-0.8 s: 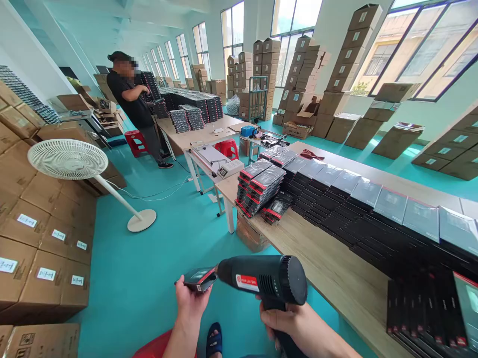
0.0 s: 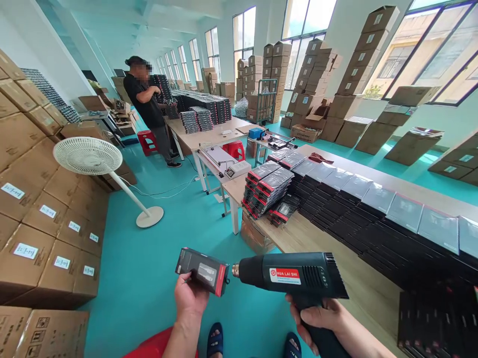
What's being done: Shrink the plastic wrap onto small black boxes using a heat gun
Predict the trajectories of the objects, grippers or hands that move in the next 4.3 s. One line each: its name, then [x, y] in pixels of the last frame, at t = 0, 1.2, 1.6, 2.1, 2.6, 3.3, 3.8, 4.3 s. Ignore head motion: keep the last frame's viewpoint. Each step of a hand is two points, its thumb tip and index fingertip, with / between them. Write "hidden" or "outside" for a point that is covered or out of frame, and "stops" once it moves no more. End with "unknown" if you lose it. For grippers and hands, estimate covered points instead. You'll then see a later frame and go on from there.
black heat gun: [297, 275] [291, 284] [286, 259] [298, 259] [270, 274] [290, 253] [286, 261] [262, 258]
small black plastic-wrapped box: [202, 271] [215, 278] [220, 288] [219, 265] [213, 270] [208, 266] [214, 268] [207, 271]
left hand: [194, 272]/[194, 260] [203, 271]/[204, 265] [210, 276]/[212, 271] [211, 273]/[216, 263] [208, 275]/[215, 264] [201, 273]/[204, 264] [203, 276]/[208, 265] [199, 277]/[205, 265]
right hand: [300, 309]/[287, 301] [296, 320]/[281, 308] [291, 290]/[277, 283] [308, 287]/[295, 283] [276, 313]/[272, 304] [295, 280]/[285, 279] [290, 295]/[280, 288] [266, 301]/[261, 289]

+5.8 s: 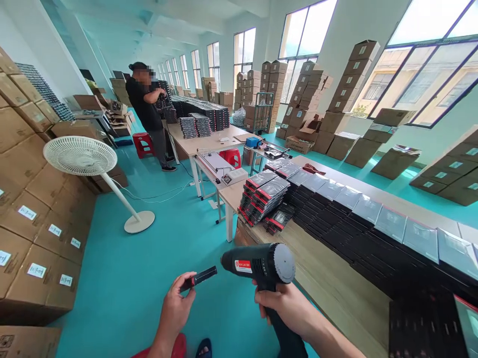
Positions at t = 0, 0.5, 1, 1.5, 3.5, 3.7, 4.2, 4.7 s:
black heat gun: [260, 265] [249, 259] [250, 308] [250, 257] [243, 297] [242, 283] [234, 287] [249, 303]
small black plastic-wrapped box: [199, 277] [196, 298] [192, 307] [201, 308] hidden [204, 311] [192, 314] [184, 308]
left hand: [193, 287]/[195, 275] [188, 284]/[191, 278] [182, 280]/[200, 272] [193, 281]/[206, 278] unknown
right hand: [256, 302]/[252, 293] [252, 296]/[245, 287] [265, 348]/[257, 333] [245, 295]/[243, 286] [256, 334]/[252, 323] [250, 315]/[246, 304] [248, 325]/[245, 312] [262, 346]/[254, 331]

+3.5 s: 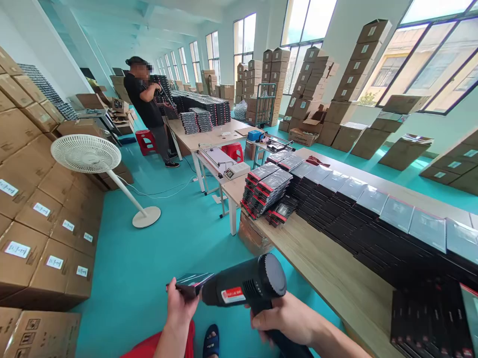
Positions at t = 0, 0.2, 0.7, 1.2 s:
black heat gun: [246, 284] [245, 271] [238, 275] [252, 290]
small black plastic-wrapped box: hidden [211, 298] [199, 300] [192, 295]
right hand: [259, 318]/[255, 308] [253, 300]/[249, 290] [251, 309]/[248, 298] [264, 329]/[257, 315]

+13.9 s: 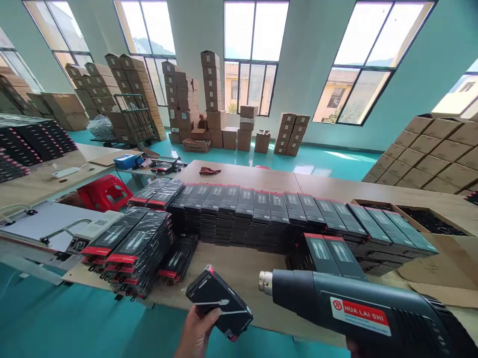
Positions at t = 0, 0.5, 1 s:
small black plastic-wrapped box: [219, 302] [229, 318] outside
left hand: [222, 306]/[221, 295] [228, 325]/[227, 319] outside/[236, 353]

